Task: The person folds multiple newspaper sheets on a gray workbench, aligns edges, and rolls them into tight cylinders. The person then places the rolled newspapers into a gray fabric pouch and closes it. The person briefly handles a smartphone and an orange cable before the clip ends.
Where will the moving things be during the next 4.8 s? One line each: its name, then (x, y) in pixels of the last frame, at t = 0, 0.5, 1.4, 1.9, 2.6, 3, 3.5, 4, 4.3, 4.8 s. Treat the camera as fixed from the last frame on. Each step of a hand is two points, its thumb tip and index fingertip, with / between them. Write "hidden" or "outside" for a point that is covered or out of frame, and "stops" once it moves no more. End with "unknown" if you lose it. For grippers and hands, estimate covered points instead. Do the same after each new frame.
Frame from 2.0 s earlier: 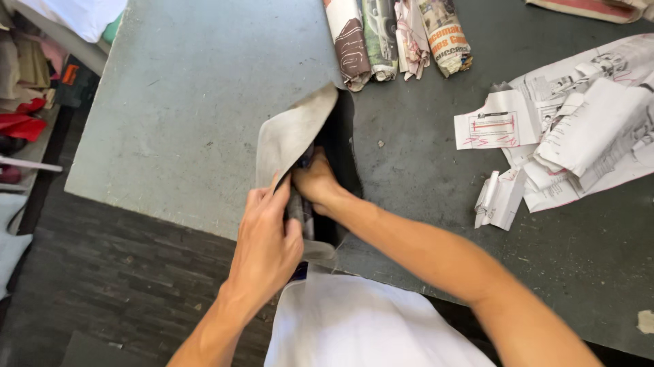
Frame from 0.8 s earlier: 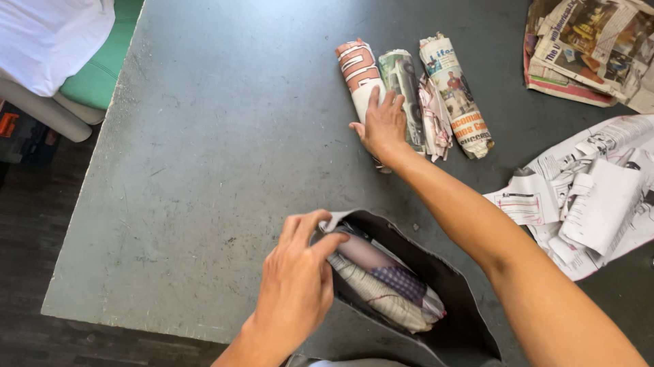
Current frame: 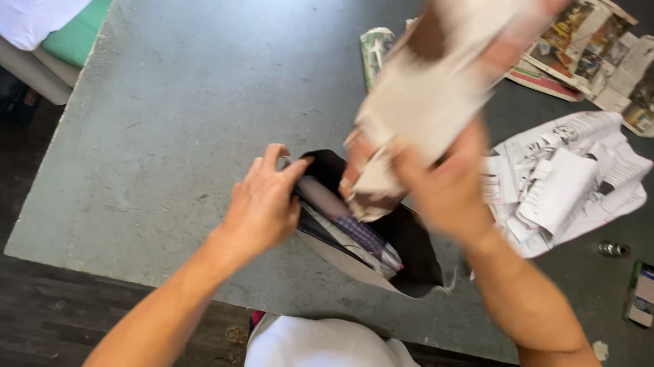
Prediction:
gray fabric pouch: (363, 229) (337, 226) (333, 245) (342, 247) (334, 248) (334, 249) (333, 252) (356, 251) (360, 237) (333, 241)
brown and white newspaper roll: (434, 92) (318, 212) (303, 223) (315, 233) (301, 219) (305, 225) (309, 232) (365, 252) stops
crumpled white and red paper roll: (412, 97) (412, 97) (412, 97) (412, 97) (412, 97) (412, 97) (412, 97) (410, 93) (413, 102) (369, 219)
left hand: (288, 199)/(306, 158) (283, 199)/(294, 175) (282, 233)/(245, 184) (279, 238)/(292, 203) (347, 283)/(372, 303) (334, 272)/(360, 288) (347, 282)/(378, 284) (322, 238)/(350, 206) (326, 223)/(352, 206) (330, 197)/(364, 193)
right hand: (394, 152)/(417, 99) (369, 267)/(356, 207) (318, 260)/(284, 224) (339, 278)/(312, 235) (408, 307)/(400, 268) (400, 325)/(389, 279) (429, 260)/(420, 227) (401, 123)/(420, 82) (412, 133)/(426, 93) (405, 264)/(407, 205)

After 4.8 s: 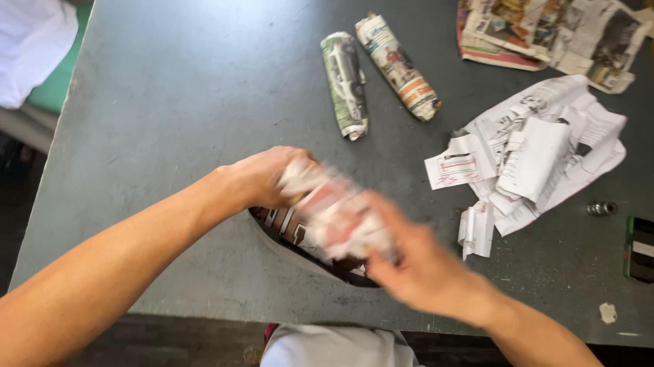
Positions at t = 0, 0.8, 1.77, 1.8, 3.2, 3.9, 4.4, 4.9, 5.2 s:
gray fabric pouch: (312, 240) (320, 182) (311, 180) (313, 182) (275, 163) (278, 210) (311, 189) (305, 201) (308, 188)
crumpled white and red paper roll: (335, 212) (309, 155) (306, 174) (308, 176) (240, 157) (240, 157) (240, 157) hidden hidden
green newspaper roll with car picture: (344, 86) (344, 86) (344, 86) (344, 86) (344, 86) (314, 66) (354, 14) (307, 145) (300, 161)
left hand: (302, 197)/(335, 189) (285, 160)/(318, 134) (298, 182)/(275, 171) (302, 184)/(275, 172) (216, 163)/(233, 143) (241, 242)/(239, 198) (270, 163)/(281, 128) (263, 135)/(279, 102) (260, 132)/(281, 86)
right hand: (378, 250)/(373, 194) (345, 170)/(327, 145) (333, 212)/(327, 185) (335, 213)/(329, 187) (336, 63)/(353, 51) (301, 59)/(336, 47) outside (303, 182)/(313, 119) (305, 191)/(286, 136)

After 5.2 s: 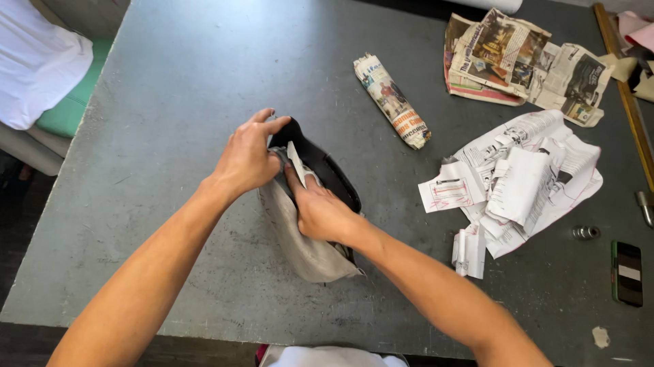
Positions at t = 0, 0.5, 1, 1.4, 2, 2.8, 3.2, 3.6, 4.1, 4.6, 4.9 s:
gray fabric pouch: (310, 209) (292, 213) (283, 226) (285, 228) (295, 219) (293, 218) (305, 219) (302, 215) (300, 218) (301, 211) (305, 211)
green newspaper roll with car picture: (301, 183) (294, 220) (312, 242) (312, 242) (312, 242) (312, 242) (312, 242) hidden hidden hidden hidden
newspaper roll with orange and blue lettering: (391, 101) (391, 101) (386, 106) (376, 137) (313, 175) (321, 119) (315, 122) (320, 173) (309, 179) (308, 198) (298, 193)
left hand: (267, 156)/(287, 115) (260, 203)/(258, 156) (292, 213)/(292, 194) (292, 207)/(288, 192) (292, 191)/(298, 178) (268, 149)/(287, 127) (276, 147)/(286, 135) (285, 139)/(291, 134) (274, 129)/(284, 121) (271, 125)/(284, 104) (291, 143)/(298, 127)
right hand: (307, 211)/(290, 160) (294, 203)/(291, 181) (377, 107)/(399, 90) (365, 135)/(375, 127) (325, 182)/(309, 168) (297, 144)/(358, 75) (295, 155)/(333, 89) (306, 202)/(328, 137) (309, 222)/(309, 167) (317, 235)/(297, 182) (307, 236)/(296, 196)

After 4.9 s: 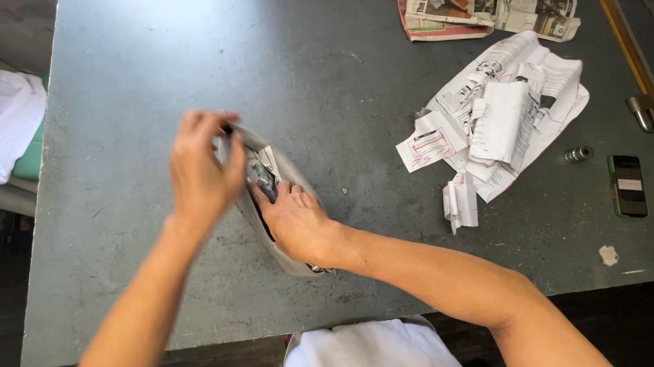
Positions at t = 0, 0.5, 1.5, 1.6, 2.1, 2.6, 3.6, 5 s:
gray fabric pouch: (271, 204) (271, 204) (277, 201) (276, 196) (344, 227) (344, 233) (330, 221) (316, 227)
newspaper roll with orange and blue lettering: (268, 186) (291, 216) (305, 216) (305, 210) (346, 240) (358, 254) (347, 225) (327, 239)
left hand: (237, 138)/(239, 120) (264, 200)/(271, 181) (297, 196)/(287, 188) (300, 195)/(288, 187) (320, 261)/(305, 234) (331, 325)/(340, 344) (308, 303)/(299, 323) (315, 226)/(310, 216)
right hand: (287, 227)/(265, 189) (306, 194)/(296, 153) (320, 192)/(293, 149) (326, 205)/(304, 161) (346, 279)/(330, 241) (364, 290)/(339, 288) (340, 267)/(338, 257) (348, 245)/(339, 238)

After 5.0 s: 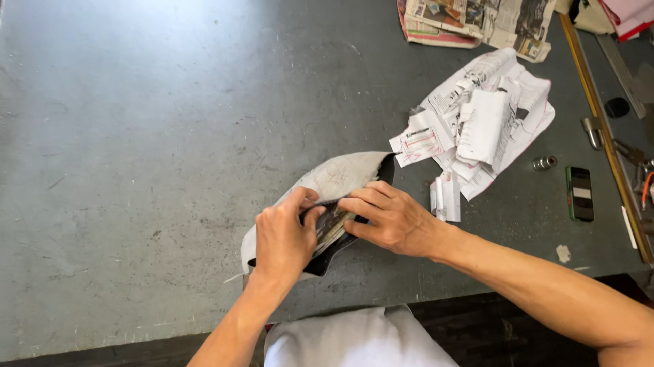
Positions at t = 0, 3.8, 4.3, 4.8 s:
ridged gray metal strip: (623, 71) (634, 55) (614, 56) (653, 93)
black oval piece: (616, 107) (616, 107) (616, 107) (640, 129)
right hand: (355, 229)/(347, 221) (593, 86)/(616, 66) (578, 109)/(580, 93) (624, 148)/(640, 122)

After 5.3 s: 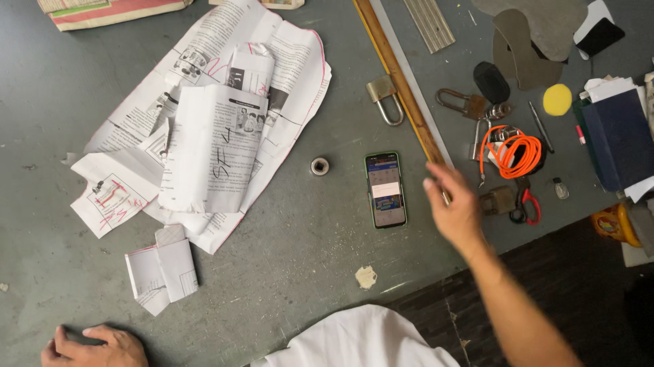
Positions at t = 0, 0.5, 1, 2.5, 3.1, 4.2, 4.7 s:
smartphone in green case: (385, 190) (385, 190) (385, 190) (405, 190) (405, 193) (539, 145) hidden
left hand: (93, 344)/(66, 339) (92, 341)/(69, 335) (95, 340)/(74, 333) (96, 340)/(73, 332) (102, 337)/(78, 331) unknown
right hand: (428, 183)/(432, 164) (405, 236)/(402, 220) (404, 232)/(412, 210) (413, 238)/(411, 223) (385, 219)/(417, 187) (518, 165)/(546, 145) unknown

